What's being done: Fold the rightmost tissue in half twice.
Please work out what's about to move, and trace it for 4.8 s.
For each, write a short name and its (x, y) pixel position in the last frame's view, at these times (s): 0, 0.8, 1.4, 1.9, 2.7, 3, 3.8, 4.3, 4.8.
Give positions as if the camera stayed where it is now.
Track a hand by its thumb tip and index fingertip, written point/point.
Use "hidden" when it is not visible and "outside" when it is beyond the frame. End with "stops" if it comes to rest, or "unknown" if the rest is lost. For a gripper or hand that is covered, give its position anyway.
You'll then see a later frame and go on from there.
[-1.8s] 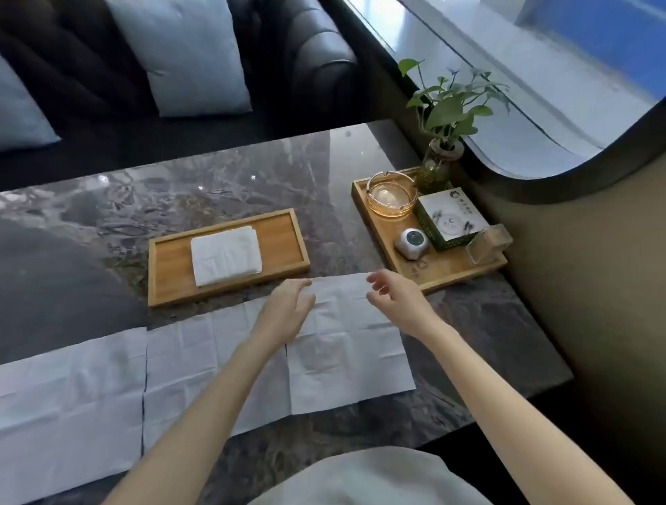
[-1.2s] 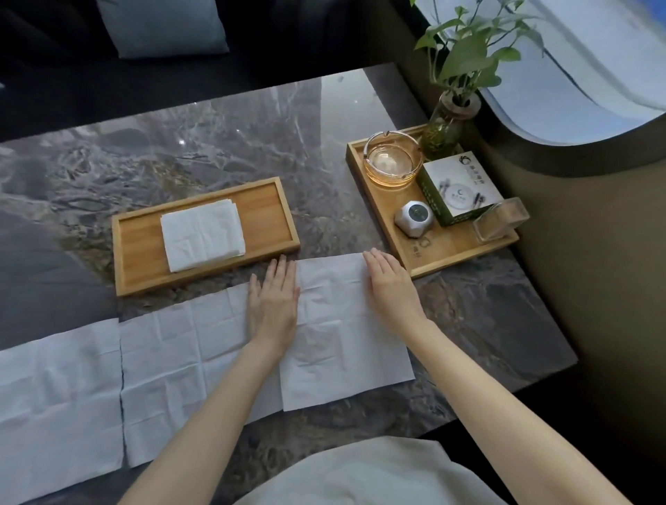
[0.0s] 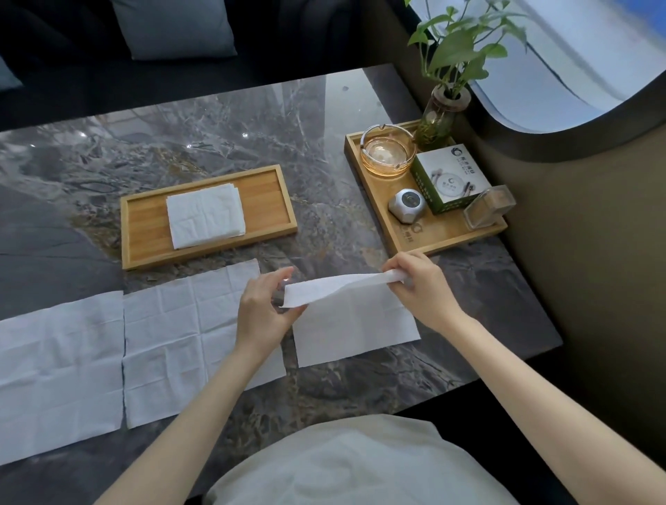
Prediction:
white paper tissue: (352, 315) (341, 331) (348, 325) (348, 319) (350, 312) (350, 312) (350, 312) (357, 316) (350, 328)
left hand: (306, 304)/(294, 272) (289, 304)/(294, 297) (290, 299)/(299, 290) (291, 291)/(298, 285) (333, 312)/(321, 279) (324, 320)/(317, 290) (331, 335)/(326, 296) (372, 275)/(375, 274) (365, 275)/(373, 273)
right hand: (390, 281)/(387, 275) (395, 331)/(393, 338) (427, 302)/(412, 282) (392, 277)/(392, 281) (379, 310)/(387, 280) (373, 313)/(383, 282) (399, 335)/(398, 315) (403, 324)/(416, 327) (400, 316)/(401, 319)

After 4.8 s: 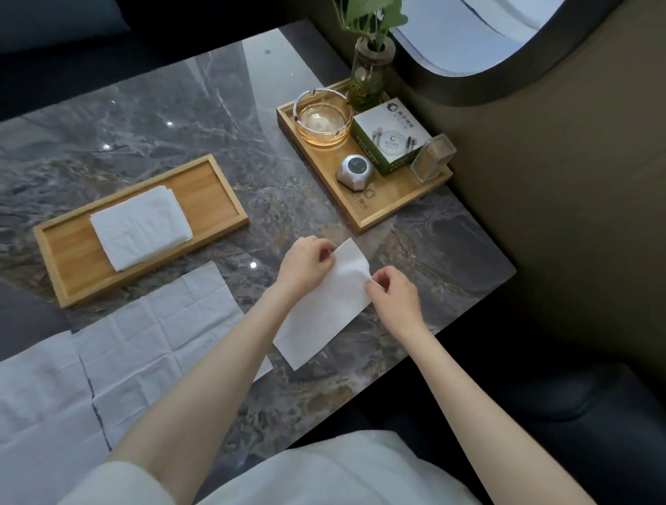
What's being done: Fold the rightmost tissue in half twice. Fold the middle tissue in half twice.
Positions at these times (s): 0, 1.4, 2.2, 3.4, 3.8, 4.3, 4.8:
white paper tissue: (326, 307) (296, 297) (289, 286) stops
white paper tissue: (171, 352) (171, 352) (171, 352) (171, 352) (171, 352) (174, 359) (160, 343)
left hand: (328, 252)/(336, 247) (265, 285)/(265, 283) (282, 309)/(270, 277) (143, 306)/(154, 297) (138, 332)/(126, 300) (162, 307)/(140, 267) (127, 283)/(119, 260)
right hand: (371, 284)/(372, 286) (317, 277)/(317, 271) (316, 308)/(327, 279) (213, 268)/(209, 260) (212, 278)/(212, 263) (190, 285)/(193, 286) (223, 326)/(225, 307)

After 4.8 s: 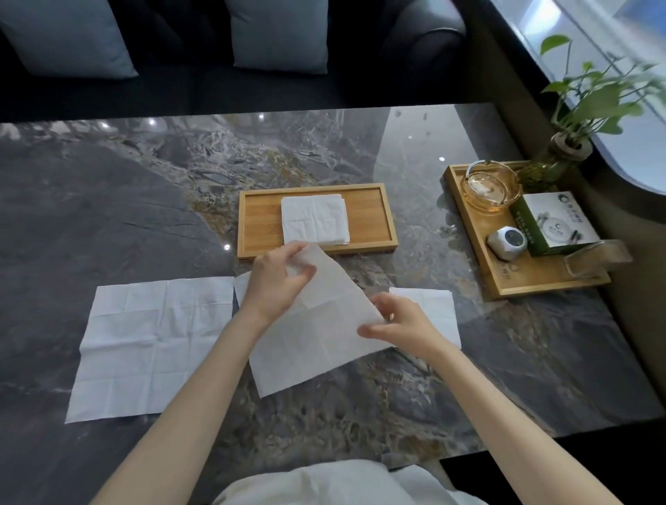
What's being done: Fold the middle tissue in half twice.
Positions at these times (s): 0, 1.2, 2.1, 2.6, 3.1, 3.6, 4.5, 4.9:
white paper tissue: (309, 318) (310, 324) (309, 346) (311, 346) (312, 346) (312, 346) (328, 357) (335, 293)
left hand: (314, 259)/(313, 239) (255, 279)/(256, 275) (253, 354)/(263, 352) (256, 379)/(269, 339) (323, 369)/(323, 327) (330, 353)/(328, 335) (339, 294)/(336, 292) (316, 267)/(315, 261)
right hand: (357, 328)/(362, 312) (362, 267)/(359, 266) (364, 350)/(354, 345) (374, 368)/(365, 343) (336, 377)/(333, 354) (380, 377)/(377, 366) (382, 332)/(380, 330) (385, 269)/(378, 272)

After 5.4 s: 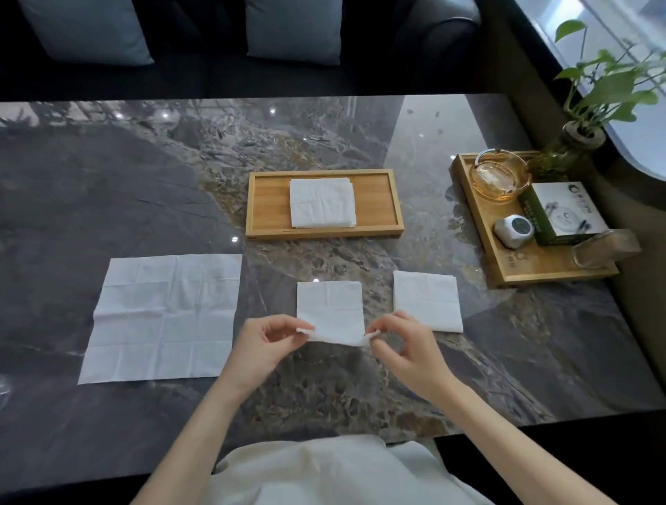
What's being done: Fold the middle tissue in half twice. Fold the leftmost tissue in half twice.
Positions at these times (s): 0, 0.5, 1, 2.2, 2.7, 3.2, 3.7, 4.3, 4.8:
white paper tissue: (331, 314) (334, 311) (331, 297) stops
white paper tissue: (164, 315) (164, 315) (164, 315) (164, 315) (164, 315) (164, 315) (164, 316) (162, 307) (176, 291)
left hand: (307, 333)/(314, 328) (310, 296)/(306, 299) (311, 297)/(307, 286) (335, 328)/(326, 294) (300, 283)/(307, 278) (172, 303)/(168, 279) (179, 309)/(172, 281) (176, 257)/(183, 235) (124, 266)/(122, 243)
right hand: (372, 337)/(364, 340) (366, 290)/(368, 295) (357, 296)/(356, 282) (350, 330)/(350, 308) (328, 283)/(325, 280) (237, 267)/(242, 262) (229, 272)/(228, 275) (206, 322)/(234, 276) (248, 280)/(241, 279)

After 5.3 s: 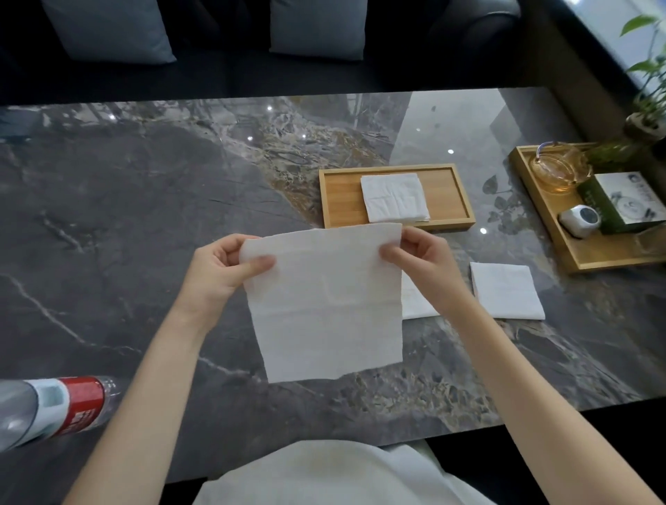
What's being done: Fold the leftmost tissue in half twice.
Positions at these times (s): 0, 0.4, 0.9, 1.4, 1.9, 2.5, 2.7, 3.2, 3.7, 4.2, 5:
white paper tissue: (327, 303) (329, 314) (330, 336) (326, 340) (326, 340) (326, 340) (326, 340) (324, 352) (357, 280) (344, 316) (337, 322)
left hand: (278, 262)/(271, 245) (285, 281)/(282, 276) (276, 357)/(285, 352) (302, 351)/(308, 321) (307, 351)/(298, 317) (310, 347)/(299, 318) (348, 311)/(343, 305) (369, 297)/(365, 297) (349, 233)/(349, 229) (319, 344)/(324, 342) (314, 298)/(309, 281)
right hand: (383, 251)/(376, 240) (371, 268)/(369, 272) (387, 328)/(380, 323) (359, 339)/(355, 315) (361, 338)/(370, 307) (382, 370)/(378, 341) (393, 351)/(393, 346) (388, 346)/(387, 350) (398, 262)/(399, 251) (374, 338)/(377, 340) (363, 309)/(366, 294)

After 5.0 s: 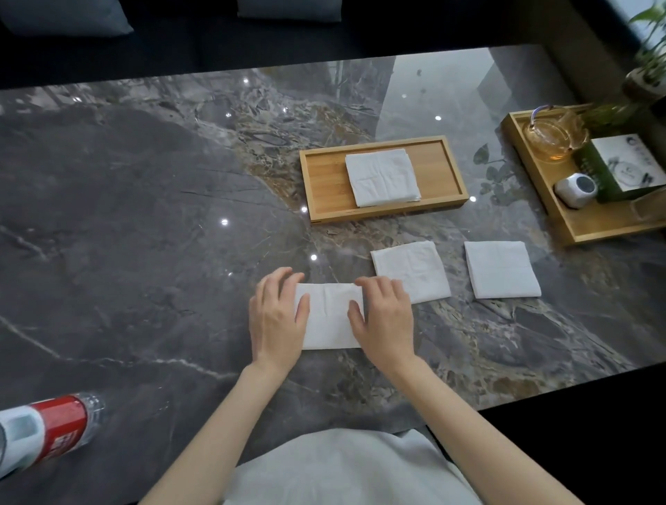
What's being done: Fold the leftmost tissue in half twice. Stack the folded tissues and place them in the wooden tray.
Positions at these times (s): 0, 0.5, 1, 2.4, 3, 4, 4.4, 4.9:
white paper tissue: (412, 272) (412, 272) (412, 272) (412, 272) (412, 272) (461, 265) (514, 260) (501, 270)
white paper tissue: (329, 315) (329, 315) (329, 315) (415, 274) (415, 273) (464, 264) (518, 259) (505, 269)
left hand: (302, 293)/(297, 275) (308, 338)/(296, 304) (314, 351)/(314, 328) (387, 264)/(392, 270) (386, 258)/(376, 245) (442, 250)/(434, 244) (501, 251)/(492, 239) (480, 258)/(472, 254)
right hand: (355, 300)/(358, 284) (351, 331)/(358, 297) (354, 345)/(344, 334) (438, 258)/(439, 267) (443, 244)/(443, 233) (484, 243)/(479, 226) (539, 248)/(532, 249) (530, 261)/(527, 263)

